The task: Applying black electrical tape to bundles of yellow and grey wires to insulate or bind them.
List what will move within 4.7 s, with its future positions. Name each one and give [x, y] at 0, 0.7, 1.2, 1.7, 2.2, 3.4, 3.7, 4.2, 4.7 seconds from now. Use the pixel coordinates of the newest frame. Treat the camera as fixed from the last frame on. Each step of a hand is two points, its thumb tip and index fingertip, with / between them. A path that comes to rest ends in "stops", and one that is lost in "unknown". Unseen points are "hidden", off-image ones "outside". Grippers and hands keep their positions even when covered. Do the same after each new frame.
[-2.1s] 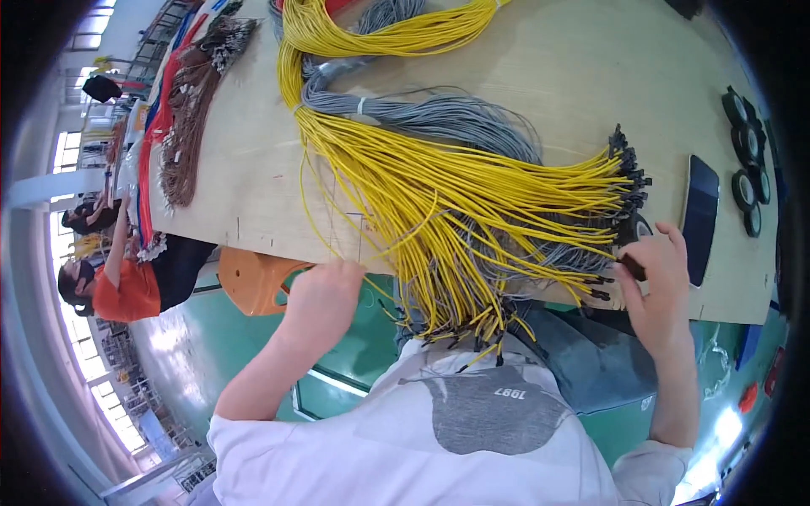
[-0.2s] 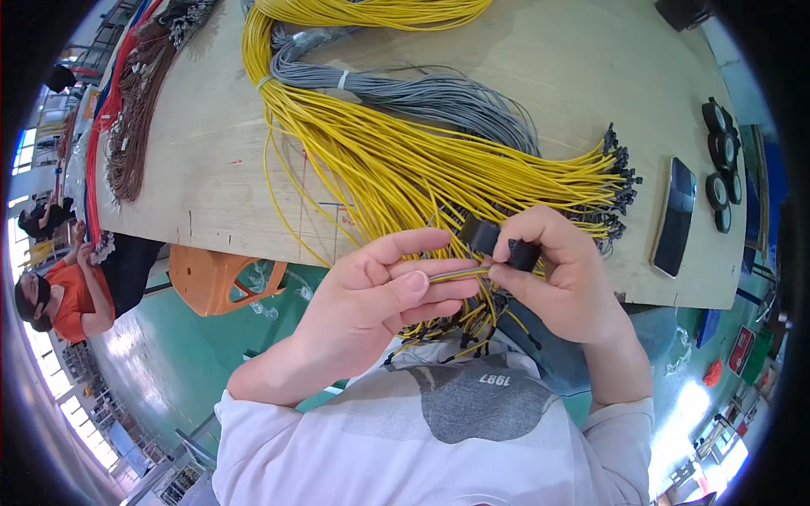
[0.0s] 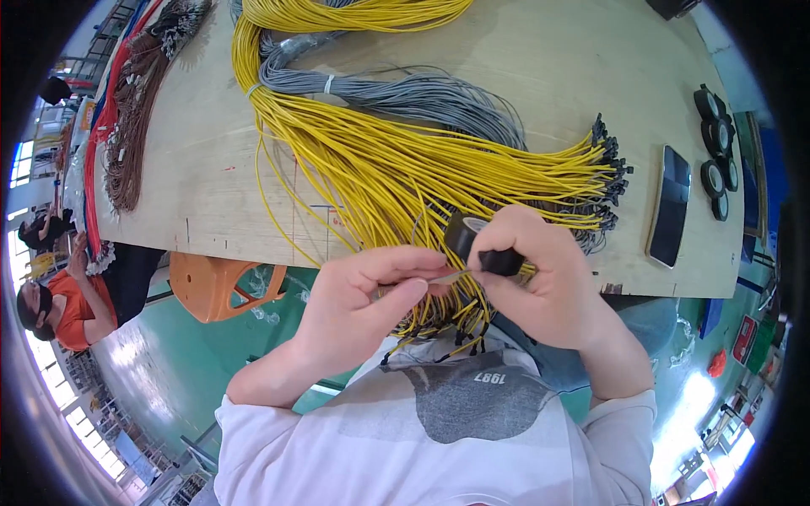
black electrical tape roll: [481, 243] [492, 328] [479, 330] [450, 282] [446, 248] [528, 355] [622, 297] [612, 201] [633, 232]
yellow and grey wire pair: [445, 277] [471, 285] [465, 294] [464, 296] [473, 306] [475, 326] [405, 315] [415, 321] hidden
left hand: [431, 291]/[443, 261] [462, 294]/[463, 289] [465, 298]/[460, 293] [446, 309]/[448, 302] [458, 319]/[458, 322] [483, 345]/[480, 346] [408, 333]/[418, 324] [415, 337]/[424, 296] [578, 253]/[575, 240]
right hand: [488, 279]/[480, 256] [501, 306]/[488, 287] [480, 298]/[476, 263] [472, 307]/[482, 297] [445, 264]/[429, 205] [507, 371]/[507, 367] [618, 320]/[622, 319] [606, 227]/[607, 208] [620, 277]/[638, 237]

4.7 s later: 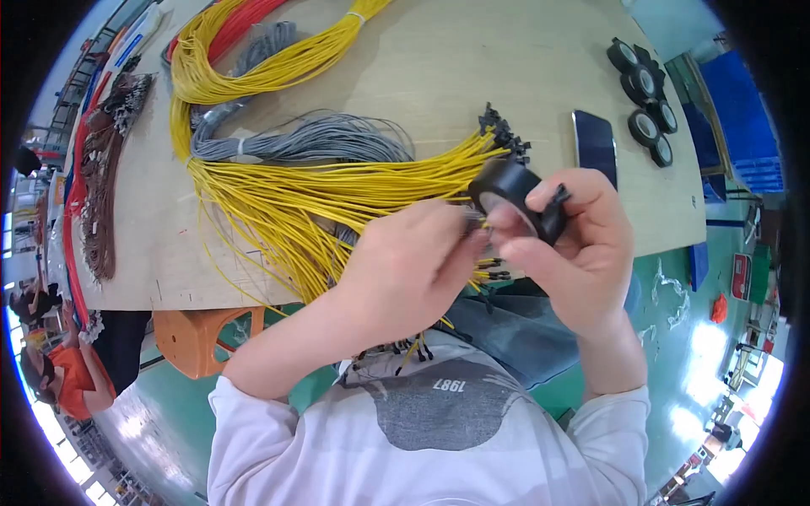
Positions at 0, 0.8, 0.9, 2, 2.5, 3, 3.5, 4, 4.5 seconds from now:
black electrical tape roll: [516, 202] [381, 236] [381, 235] [386, 232] [376, 241] [366, 251] [404, 330] [392, 321] [356, 291]
yellow and grey wire pair: [482, 224] [343, 277] [350, 276] [350, 275] [350, 284] [364, 287] [377, 292] [379, 294] [370, 295]
left hand: [479, 240]/[471, 227] [284, 266]/[339, 252] [332, 302]/[346, 261] [325, 289]/[333, 237] [323, 291]/[342, 248] [357, 292]/[356, 282] [370, 298]/[370, 295] [369, 309]/[367, 301] [348, 290]/[343, 286]
right hand: [514, 251]/[526, 205] [394, 269]/[384, 252] [394, 266]/[384, 249] [396, 262]/[390, 241] [397, 276]/[380, 263] [386, 286]/[364, 274] [403, 311]/[381, 297] [389, 296]/[376, 268] [381, 297]/[383, 283]

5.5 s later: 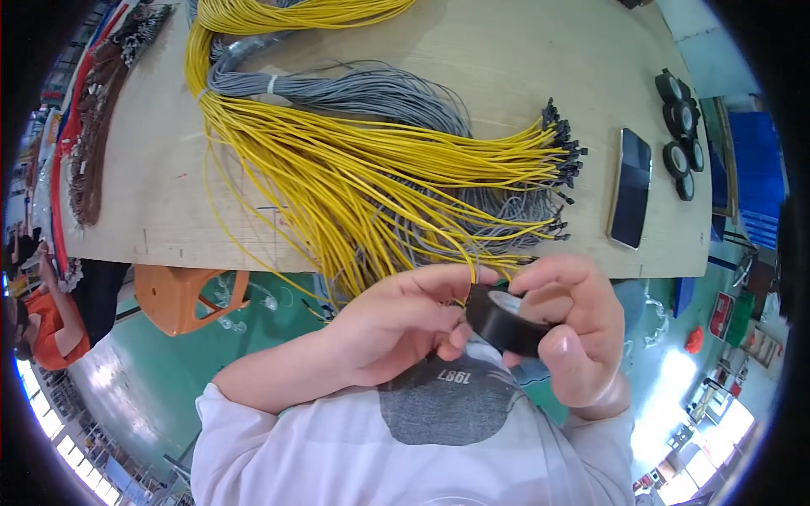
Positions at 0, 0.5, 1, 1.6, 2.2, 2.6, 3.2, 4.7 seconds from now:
black electrical tape roll: [510, 321] [478, 317] [598, 260] [585, 195] [614, 226] [598, 212] [593, 208] [600, 214]
yellow and grey wire pair: [470, 281] [433, 296] [381, 293] hidden hidden hidden hidden hidden
yellow and grey wire pair: hidden hidden hidden hidden [547, 224] [522, 204] [354, 276] [544, 231]
left hand: [468, 304]/[496, 280] [453, 312]/[450, 301] [383, 312]/[382, 297] [466, 300]/[478, 259] [530, 238]/[534, 223] [519, 203]/[514, 200] [369, 354]/[382, 345] [534, 251]/[546, 231]
right hand: [558, 339]/[521, 262] [455, 316]/[451, 312] [588, 283]/[590, 275] [576, 227]/[579, 205] [586, 246]/[609, 228] [577, 221]/[603, 208] [580, 210]/[596, 199] [586, 229]/[610, 217]

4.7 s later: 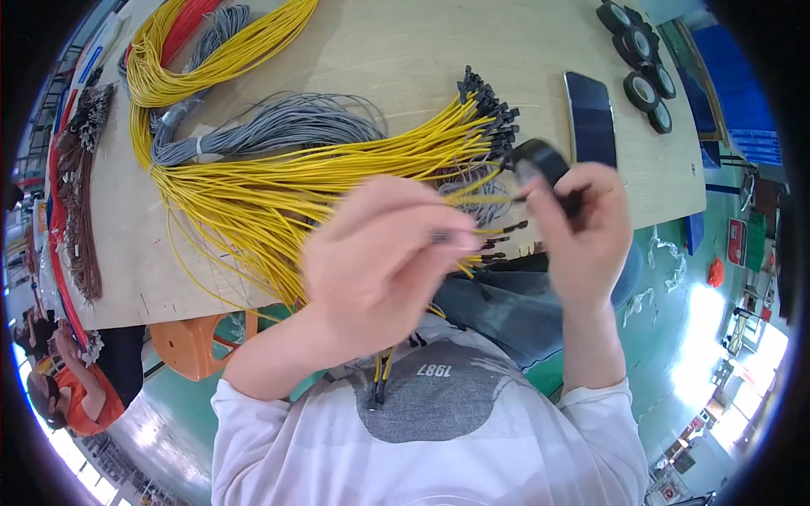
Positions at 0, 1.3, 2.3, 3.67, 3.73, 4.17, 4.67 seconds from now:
black electrical tape roll: [545, 177] [375, 261] [370, 265] hidden hidden hidden hidden
yellow and grey wire pair: [475, 215] [344, 296] [364, 294] hidden hidden hidden hidden
left hand: [459, 243]/[459, 220] [287, 277]/[343, 241] [350, 321]/[351, 296] [320, 243]/[322, 252] [308, 246]/[302, 261] [265, 235]/[257, 244] [287, 275]/[279, 262]
right hand: [534, 198]/[557, 178] [395, 292]/[378, 285] [386, 298]/[369, 289] [340, 258]/[335, 241] [337, 252]/[338, 234] [279, 255]/[279, 231] [243, 251]/[251, 225]

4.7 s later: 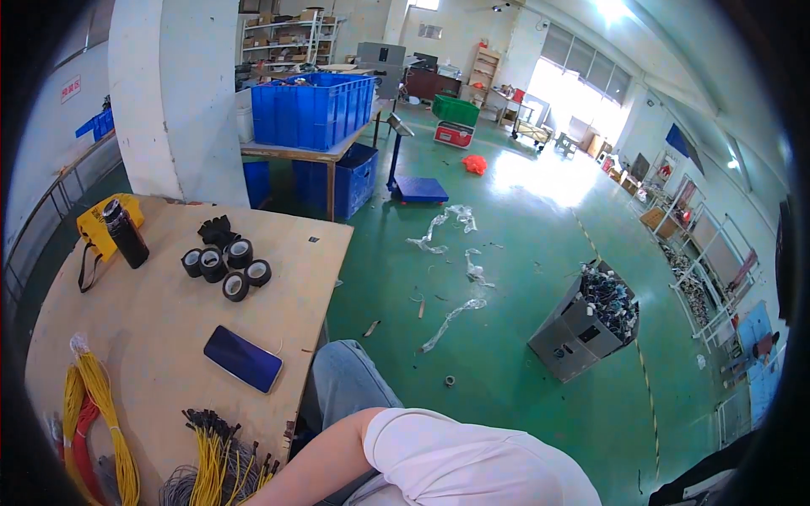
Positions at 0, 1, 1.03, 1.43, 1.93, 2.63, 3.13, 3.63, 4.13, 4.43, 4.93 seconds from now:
black electrical tape roll: hidden hidden hidden [303, 454] [247, 429] outside outside outside [254, 411] [269, 449] [245, 418]
left hand: outside outside outside outside outside outside [367, 487]/[358, 469] outside [273, 505]/[241, 492] outside outside
right hand: outside outside outside [305, 472]/[319, 471] [238, 402]/[228, 403] outside outside outside [266, 434]/[247, 400] [288, 470]/[264, 459] [258, 434]/[239, 427]

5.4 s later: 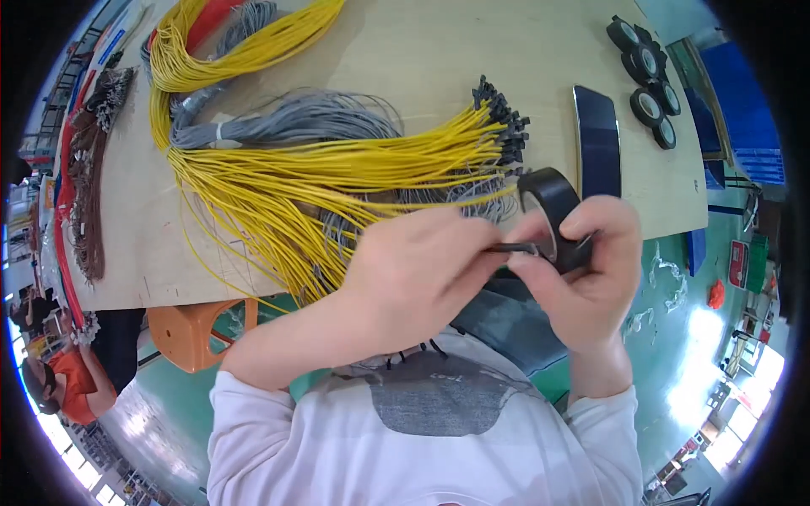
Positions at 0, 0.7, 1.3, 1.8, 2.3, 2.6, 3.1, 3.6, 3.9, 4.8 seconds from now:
black electrical tape roll: [554, 219] [387, 228] [376, 212] [383, 224] [381, 226] [370, 234] [456, 321] [408, 311] [396, 312] [349, 272]
yellow and grey wire pair: [509, 248] [336, 278] [336, 251] [336, 273] [342, 270] [346, 257] [377, 273] [384, 280] [381, 274] [365, 296]
left hand: [489, 256]/[490, 236] [259, 230]/[343, 227] [315, 274]/[329, 240] [251, 240]/[346, 244] [320, 287]/[337, 244] [326, 281]/[341, 264] [370, 288]/[369, 285] [381, 295]/[378, 294] [376, 288]/[368, 297] [367, 310]/[354, 297]
right hand: [516, 274]/[556, 223] [389, 267]/[375, 243] [369, 247]/[356, 217] [377, 255]/[363, 220] [375, 261]/[362, 224] [377, 264]/[353, 235] [450, 309]/[440, 291] [402, 295]/[393, 269] [394, 292]/[388, 248] [363, 270]/[366, 243]

